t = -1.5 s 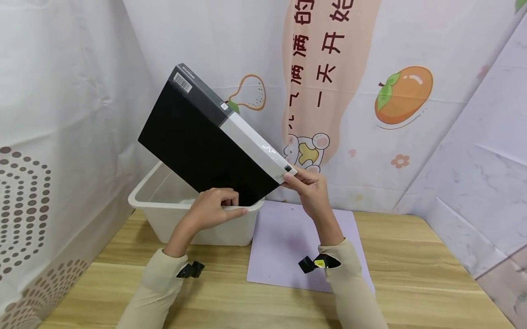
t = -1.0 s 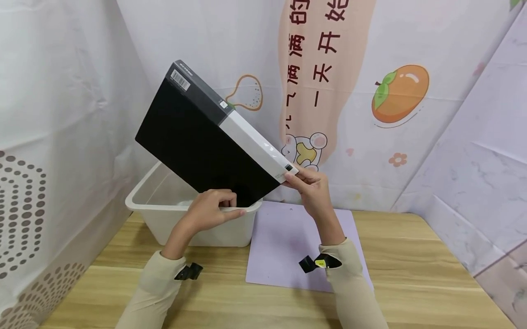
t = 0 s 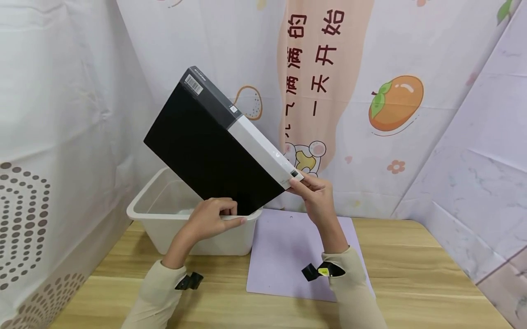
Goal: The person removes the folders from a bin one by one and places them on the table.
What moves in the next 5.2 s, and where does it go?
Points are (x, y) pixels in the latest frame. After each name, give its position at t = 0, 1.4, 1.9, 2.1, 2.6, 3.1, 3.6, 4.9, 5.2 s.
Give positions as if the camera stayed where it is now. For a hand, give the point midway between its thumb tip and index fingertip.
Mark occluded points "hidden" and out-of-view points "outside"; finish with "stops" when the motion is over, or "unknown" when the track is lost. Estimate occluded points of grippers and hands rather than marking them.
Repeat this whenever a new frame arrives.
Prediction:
black folder with a gray and white spine: (220, 143) (214, 148) (212, 139) (224, 162) (234, 162) (245, 160) (254, 158) (323, 174) (334, 179)
right hand: (290, 178) (279, 144) (281, 121) (284, 117) (298, 127) (317, 140) (329, 143) (402, 155) (417, 160)

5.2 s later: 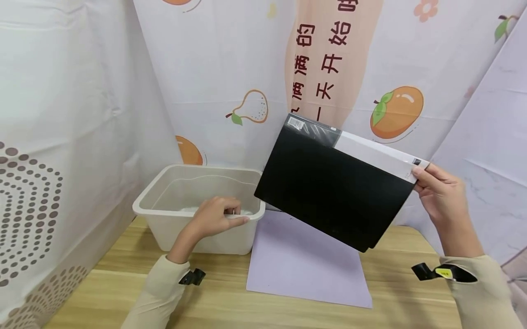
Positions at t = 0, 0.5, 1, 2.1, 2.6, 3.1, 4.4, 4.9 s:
black folder with a gray and white spine: (336, 183) (359, 200) (359, 223) (344, 228) (341, 231) (338, 233) (333, 239) (331, 241)
right hand: (417, 167) (437, 175) (427, 185) (406, 188) unknown

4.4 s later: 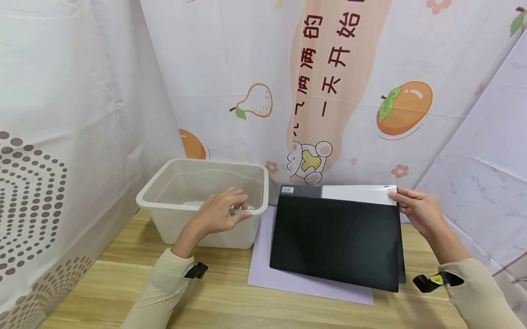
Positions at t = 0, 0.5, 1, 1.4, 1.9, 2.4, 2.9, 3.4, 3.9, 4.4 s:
black folder with a gray and white spine: (336, 236) (333, 237) (330, 238) (329, 240) (328, 241) (326, 242) (325, 245) (324, 247) (322, 248) (320, 249)
right hand: (392, 193) (389, 194) (384, 195) (382, 197) (381, 199) (377, 199) (376, 201) (375, 203) (372, 205) (369, 207)

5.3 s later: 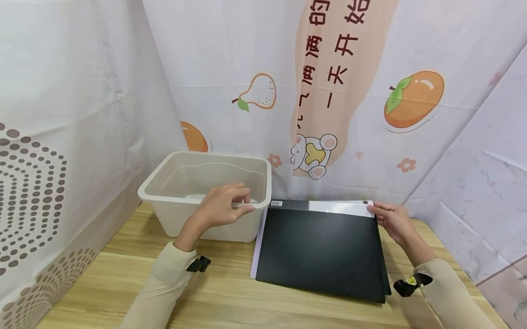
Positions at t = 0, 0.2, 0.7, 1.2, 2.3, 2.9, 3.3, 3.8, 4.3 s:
right hand: (370, 206) (370, 207) (364, 206) (362, 202) (358, 207) (358, 207) (358, 206) stops

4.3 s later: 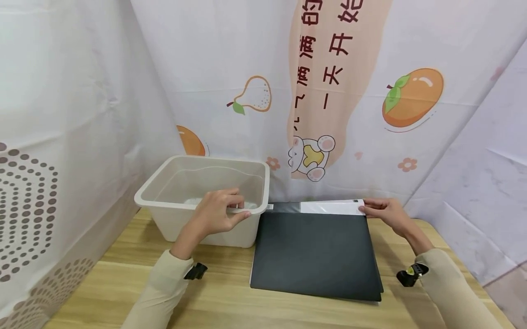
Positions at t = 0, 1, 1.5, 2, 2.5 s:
right hand: (363, 207) (359, 209) (355, 213) stops

